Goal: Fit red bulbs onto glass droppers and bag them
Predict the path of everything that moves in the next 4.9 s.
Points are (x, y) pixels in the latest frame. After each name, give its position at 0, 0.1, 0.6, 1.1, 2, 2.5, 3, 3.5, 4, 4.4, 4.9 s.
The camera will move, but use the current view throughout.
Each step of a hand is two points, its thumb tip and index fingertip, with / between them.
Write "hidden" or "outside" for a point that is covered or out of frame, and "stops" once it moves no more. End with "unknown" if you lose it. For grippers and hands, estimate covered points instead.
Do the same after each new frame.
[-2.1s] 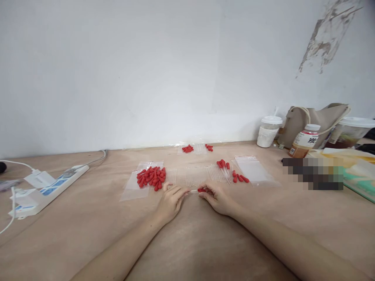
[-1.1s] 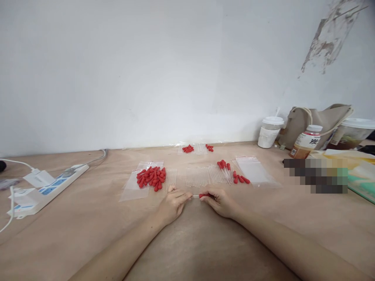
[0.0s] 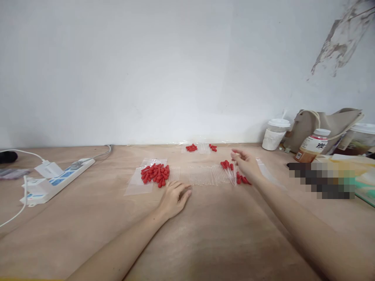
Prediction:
red rubber bulb: (237, 155) (241, 154) (232, 161) (232, 165) stops
glass dropper tube: (236, 169) (239, 168) (233, 172) (234, 176) (234, 176) hidden hidden hidden hidden hidden hidden
red rubber bulb: (248, 181) (248, 181) (248, 182) (249, 182) (211, 183) (210, 190) (209, 193) (210, 193) (210, 199) stops
glass dropper tube: hidden hidden hidden hidden hidden (196, 190) (198, 190) (198, 192) (198, 197) stops
left hand: (190, 191)/(193, 187) (190, 192)/(193, 188) (190, 193)/(193, 192) (189, 192)/(185, 196) unknown
right hand: (231, 154)/(230, 152) (234, 153)/(234, 153) (227, 160)/(232, 158) (235, 176)/(240, 173) (212, 185)/(207, 183) (208, 192)/(206, 190) (207, 196)/(201, 192) (209, 195)/(204, 195) (207, 201)/(203, 201) (204, 201)/(200, 201) (203, 202)/(197, 200)

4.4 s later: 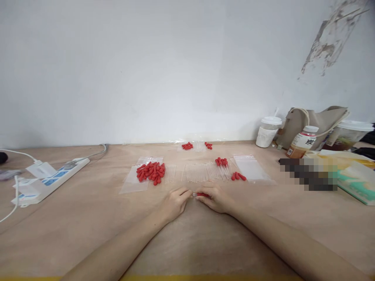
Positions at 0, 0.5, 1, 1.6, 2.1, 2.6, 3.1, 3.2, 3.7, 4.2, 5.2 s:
red rubber bulb: (202, 194) (202, 194) (204, 187) (231, 148) (227, 155) (228, 163) hidden hidden hidden hidden hidden
glass dropper tube: (192, 194) (191, 195) (192, 190) (229, 160) (228, 167) hidden hidden hidden hidden hidden hidden
red rubber bulb: (243, 177) (243, 177) (243, 177) (243, 177) (243, 178) (243, 178) (244, 177) (240, 170) (199, 180) (198, 184) (199, 193)
glass dropper tube: hidden hidden hidden hidden hidden hidden hidden hidden (186, 183) (189, 186) (189, 194)
left hand: (189, 196)/(195, 196) (191, 196)/(195, 195) (189, 193)/(188, 193) (186, 188)/(187, 186) (183, 188)/(184, 191) (182, 176)/(180, 177) (183, 170)/(180, 170) (182, 167)/(179, 168) (178, 186)/(185, 184) (180, 190)/(188, 186) (181, 194)/(189, 194)
right hand: (198, 197)/(194, 197) (197, 198)/(191, 196) (202, 195)/(198, 185) (225, 146)/(225, 147) (224, 154)/(225, 154) (240, 174)/(246, 176) (242, 176)/(243, 174) (242, 172)/(242, 169) (199, 183)/(196, 182) (198, 188)/(195, 187) (197, 197)/(195, 196)

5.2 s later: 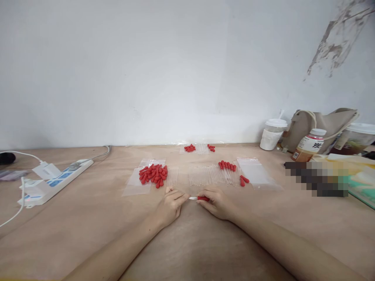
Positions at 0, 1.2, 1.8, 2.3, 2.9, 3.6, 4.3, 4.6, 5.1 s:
red rubber bulb: (203, 198) (233, 152) (233, 160) hidden hidden hidden hidden hidden hidden
glass dropper tube: (192, 198) (224, 167) (232, 173) hidden hidden hidden hidden hidden hidden
red rubber bulb: (245, 180) (245, 180) (245, 180) (245, 181) (240, 173) (209, 187) (204, 187) (204, 189) (205, 193)
left hand: (183, 198)/(192, 198) (187, 194)/(191, 187) (185, 196)/(185, 199) (174, 181)/(173, 182) (180, 171)/(177, 171) (184, 192)/(190, 192) (187, 192)/(193, 191) (186, 193)/(193, 191) (189, 196)/(196, 194)
right hand: (200, 201)/(198, 201) (228, 152)/(228, 147) (230, 161)/(233, 160) (242, 179)/(250, 183) (237, 172)/(243, 176) (207, 189)/(203, 188) (203, 192)/(200, 191) (203, 194)/(197, 193) (203, 196)/(199, 196)

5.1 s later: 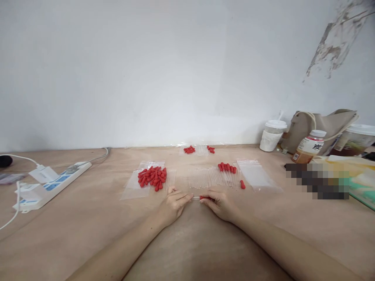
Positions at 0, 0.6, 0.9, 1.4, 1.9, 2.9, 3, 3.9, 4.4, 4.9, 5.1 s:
red rubber bulb: (204, 197) (205, 200) (204, 195) (239, 157) (237, 162) hidden hidden hidden hidden hidden hidden
glass dropper tube: (194, 198) (194, 201) (193, 197) (237, 172) (236, 174) hidden hidden hidden hidden hidden hidden
red rubber bulb: (243, 184) (243, 184) (243, 184) (243, 184) (243, 184) (239, 174) (220, 176) (205, 189) (204, 192) (204, 195) (204, 197)
glass dropper tube: hidden hidden hidden hidden hidden hidden hidden (192, 188) (194, 192) (194, 195) (195, 196)
left hand: (188, 200)/(196, 197) (192, 202)/(200, 200) (192, 200)/(198, 197) (190, 197)/(194, 192) (190, 197)/(193, 196) (188, 176)/(185, 178) (190, 175)/(186, 177) (188, 193)/(191, 192) (188, 195)/(195, 192) (187, 196)/(195, 195) (189, 198)/(195, 196)
right hand: (203, 200)/(199, 200) (200, 203)/(199, 203) (200, 198)/(197, 195) (235, 158)/(237, 153) (233, 161)/(233, 163) (235, 173)/(240, 178) (220, 178)/(222, 179) (204, 191)/(199, 189) (203, 194)/(197, 192) (204, 196)/(198, 196) (204, 198)/(198, 198)

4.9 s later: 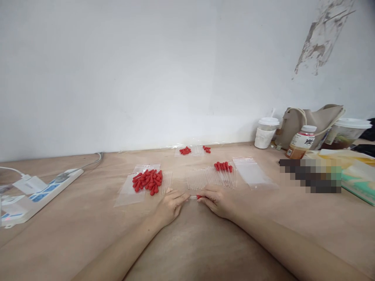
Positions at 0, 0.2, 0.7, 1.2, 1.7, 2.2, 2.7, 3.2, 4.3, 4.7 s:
red rubber bulb: (200, 197) (201, 199) (200, 201) (203, 186) (228, 155) hidden hidden hidden hidden hidden
glass dropper tube: (191, 197) (192, 199) (190, 202) (192, 193) (226, 169) hidden hidden hidden hidden hidden
left hand: (184, 200)/(192, 197) (185, 201)/(192, 199) (188, 203)/(193, 201) (189, 200)/(194, 192) (186, 197)/(190, 193) (187, 198)/(190, 195) (187, 198)/(189, 193) (158, 180)/(157, 180) (180, 201)/(190, 191) (189, 209)/(190, 201)
right hand: (201, 199)/(195, 199) (201, 201)/(195, 201) (197, 202)/(194, 202) (197, 191)/(198, 185) (222, 155)/(225, 156) (236, 165)/(240, 168) (233, 172)/(239, 173) (229, 166)/(232, 171) (207, 189)/(207, 190) (206, 193)/(202, 190)

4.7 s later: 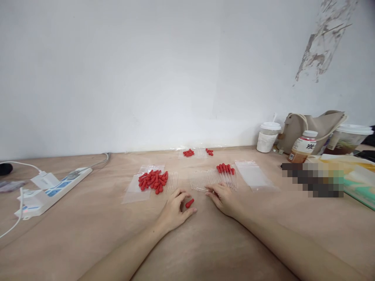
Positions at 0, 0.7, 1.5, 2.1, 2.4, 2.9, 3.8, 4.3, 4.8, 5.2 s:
red rubber bulb: (190, 203) (189, 197) (192, 205) (193, 206) (188, 195) (217, 166) stops
glass dropper tube: (201, 190) (200, 198) (202, 204) (200, 206) (200, 197) (219, 175) (220, 178) stops
red rubber bulb: hidden hidden hidden hidden hidden hidden hidden (151, 182) (171, 192) (190, 201)
glass dropper tube: hidden hidden hidden hidden hidden hidden hidden hidden (205, 180) (203, 191)
left hand: (193, 207)/(193, 199) (191, 199)/(193, 199) (196, 206)/(196, 211) (196, 208)/(198, 210) (188, 199)/(190, 193) (187, 199)/(189, 197) (187, 200)/(189, 199) (158, 180)/(155, 181) unknown
right hand: (209, 193)/(205, 190) (207, 200)/(204, 201) (206, 202)/(205, 207) (202, 203)/(205, 210) (206, 196)/(207, 200) (221, 173)/(219, 172) (236, 176)/(240, 176) (224, 165)/(226, 166) (209, 181)/(209, 184) (209, 193)/(206, 194)

